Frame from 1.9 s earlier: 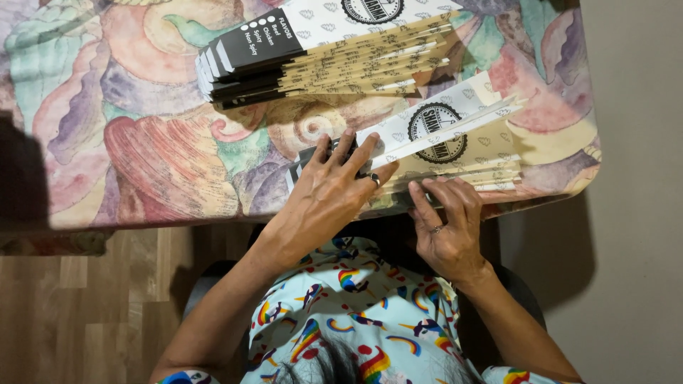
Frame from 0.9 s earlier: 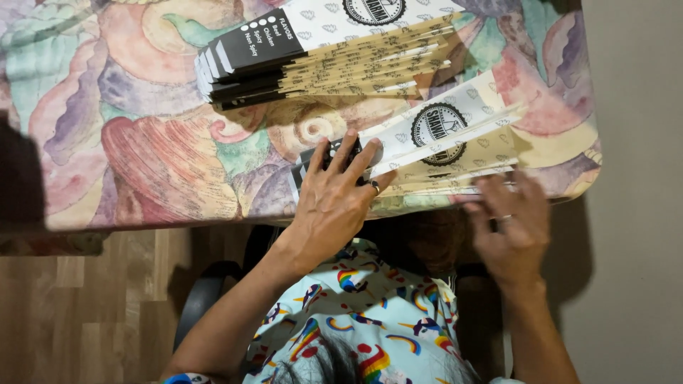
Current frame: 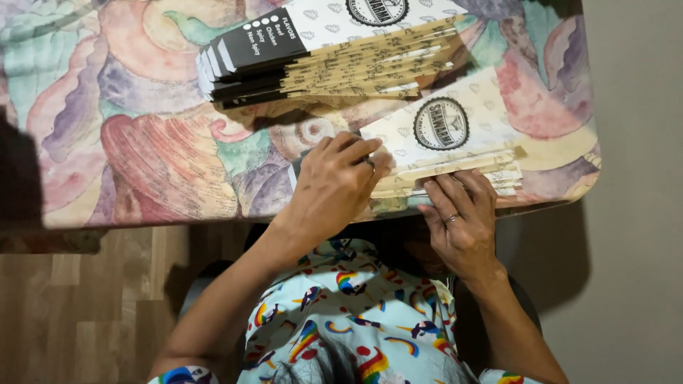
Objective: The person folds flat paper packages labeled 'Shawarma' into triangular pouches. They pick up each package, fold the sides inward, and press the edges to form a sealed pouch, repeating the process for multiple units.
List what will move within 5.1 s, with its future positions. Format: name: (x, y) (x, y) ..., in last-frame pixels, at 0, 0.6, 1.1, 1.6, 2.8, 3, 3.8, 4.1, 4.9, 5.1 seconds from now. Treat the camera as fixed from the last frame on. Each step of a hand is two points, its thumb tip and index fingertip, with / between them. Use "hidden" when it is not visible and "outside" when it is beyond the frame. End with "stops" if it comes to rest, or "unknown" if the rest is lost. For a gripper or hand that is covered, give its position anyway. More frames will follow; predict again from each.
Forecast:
small stack of shawarma wrappers: (414, 148) (415, 147) (415, 147) (414, 148) (414, 154) (416, 155) (426, 158) (427, 160) (410, 163) (411, 161)
left hand: (388, 171)/(382, 167) (387, 183)/(381, 164) (383, 167)/(379, 168) (385, 178)/(388, 168) (325, 219)/(329, 173) (375, 214)/(365, 123) (376, 197)/(400, 120) (380, 196)/(398, 126) (331, 184)/(306, 135) (330, 95)/(301, 37)
right hand: (417, 204)/(427, 182) (417, 203)/(427, 180) (403, 209)/(414, 182) (398, 212)/(407, 177) (487, 185)/(513, 132) (454, 202)/(456, 91) (454, 204)/(437, 110) (454, 202)/(445, 112) (465, 169)/(491, 117) (466, 176)/(494, 115)

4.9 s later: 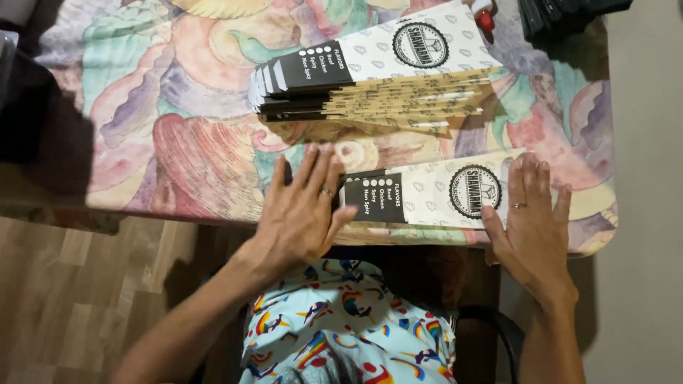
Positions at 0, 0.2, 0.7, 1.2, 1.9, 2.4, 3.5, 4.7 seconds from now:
bundle of nested shawarma wrappers: hidden hidden (390, 55) (443, 110) (421, 198) (195, 177) (445, 126) (444, 218)
shawarma paper wrapper: hidden hidden hidden hidden (528, 169) (446, 194) (495, 181) (434, 171)
left hand: (361, 203)/(345, 156) (371, 122)/(355, 69) (376, 112)/(352, 40) (384, 164)/(373, 87) (350, 233)/(368, 167) (159, 256)/(134, 184) (412, 167)/(417, 146) (373, 255)/(391, 190)
right hand: (489, 208)/(518, 162) (490, 215)/(523, 161) (517, 223)/(519, 166) (597, 145)/(575, 127) (523, 184)/(531, 167) (550, 186)/(551, 180) (409, 207)/(414, 178) (524, 207)/(542, 185)

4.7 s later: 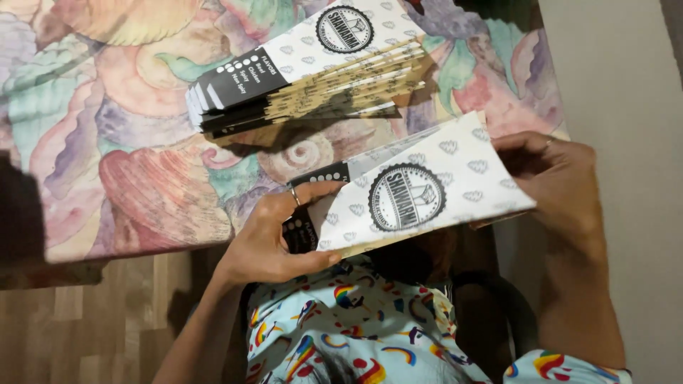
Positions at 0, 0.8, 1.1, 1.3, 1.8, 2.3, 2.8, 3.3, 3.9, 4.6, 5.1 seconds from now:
bundle of nested shawarma wrappers: (400, 201) (204, 223) (257, 227) (342, 237) (364, 238) (252, 240) (326, 242) (358, 243) (196, 243) (354, 244) (174, 256)
shawarma paper wrapper: hidden (414, 167) (395, 180) (395, 180) (395, 180) hidden hidden hidden hidden hidden hidden
shawarma paper wrapper: hidden hidden hidden hidden hidden (415, 182) (392, 169) (392, 169) hidden hidden hidden
shawarma paper wrapper: hidden hidden hidden hidden hidden hidden hidden (437, 187) (390, 170) (390, 170) hidden
shawarma paper wrapper: hidden hidden hidden hidden hidden hidden hidden hidden hidden (435, 185) (409, 165)
left hand: (336, 252)/(342, 185) (167, 310)/(141, 242) (200, 316)/(182, 241) (275, 300)/(273, 229) (307, 301)/(302, 221) (200, 321)/(180, 255) (260, 312)/(249, 243) (296, 304)/(289, 230) (159, 344)/(144, 260) (294, 307)/(287, 231) (148, 348)/(118, 272)
right hand: (475, 174)/(488, 149) (526, 152)/(530, 140) (517, 149)/(521, 137) (444, 206)/(448, 182) (447, 204)/(447, 187) (497, 167)/(500, 149) (451, 192)/(451, 185) (435, 207)/(437, 187) (526, 139)/(520, 132) (435, 210)/(437, 188) (515, 144)/(508, 142)

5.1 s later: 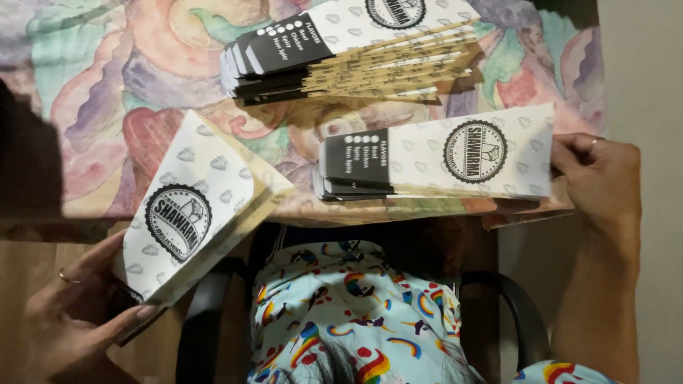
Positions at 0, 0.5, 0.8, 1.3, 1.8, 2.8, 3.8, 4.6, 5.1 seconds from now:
bundle of nested shawarma wrappers: (190, 222) (360, 229) (367, 230) (184, 223) (354, 227) (244, 225) (240, 225) (363, 238) (267, 226)
shawarma paper wrapper: hidden hidden (452, 177) (436, 146) (426, 144) hidden hidden hidden hidden
shawarma paper wrapper: hidden hidden hidden hidden hidden hidden (439, 160) (417, 140) (417, 140)
left hand: (159, 311)/(132, 231) (299, 290)/(298, 215) (304, 292)/(303, 212) (157, 313)/(130, 235) (293, 286)/(281, 220) (196, 312)/(172, 234) (195, 307)/(176, 236) (302, 300)/(296, 224) (220, 303)/(197, 235)
right hand: (552, 143)/(546, 140) (440, 206)/(444, 196) (455, 202)/(454, 175) (547, 150)/(546, 134) (431, 206)/(436, 196) (568, 151)/(570, 137) (534, 146)/(539, 143) (444, 206)/(443, 194) (536, 161)/(536, 142)

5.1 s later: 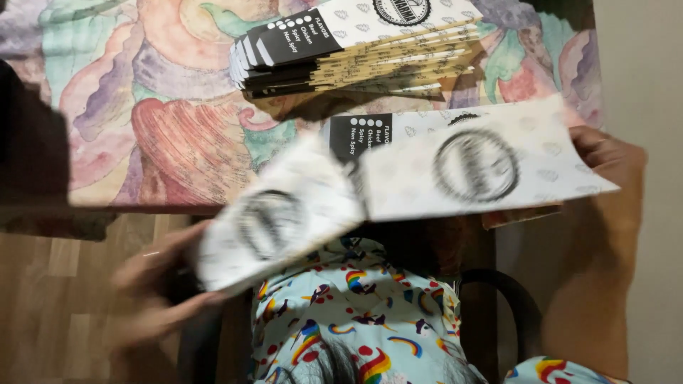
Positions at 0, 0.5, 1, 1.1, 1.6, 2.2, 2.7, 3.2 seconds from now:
bundle of nested shawarma wrappers: (272, 222) (306, 230) (300, 215) (316, 221) (364, 224) (353, 225) (242, 209) (372, 227)
shawarma paper wrapper: (454, 171) (430, 160) (432, 153) (429, 156) (433, 147) (433, 147) hidden hidden
shawarma paper wrapper: hidden hidden hidden hidden hidden (457, 194) (430, 160) (430, 160)
left hand: (224, 298)/(203, 230) (249, 297)/(231, 224) (246, 284)/(230, 215) (259, 281)/(247, 212) (307, 280)/(301, 207) (290, 280)/(283, 209) (198, 300)/(169, 224) (311, 284)/(305, 206)
right hand: (537, 160)/(536, 142) (499, 155)/(497, 142) (404, 179)/(404, 129) (405, 181)/(407, 129) (436, 199)/(443, 192) (483, 181)/(487, 164) (565, 143)/(565, 133) (457, 200)/(461, 184)

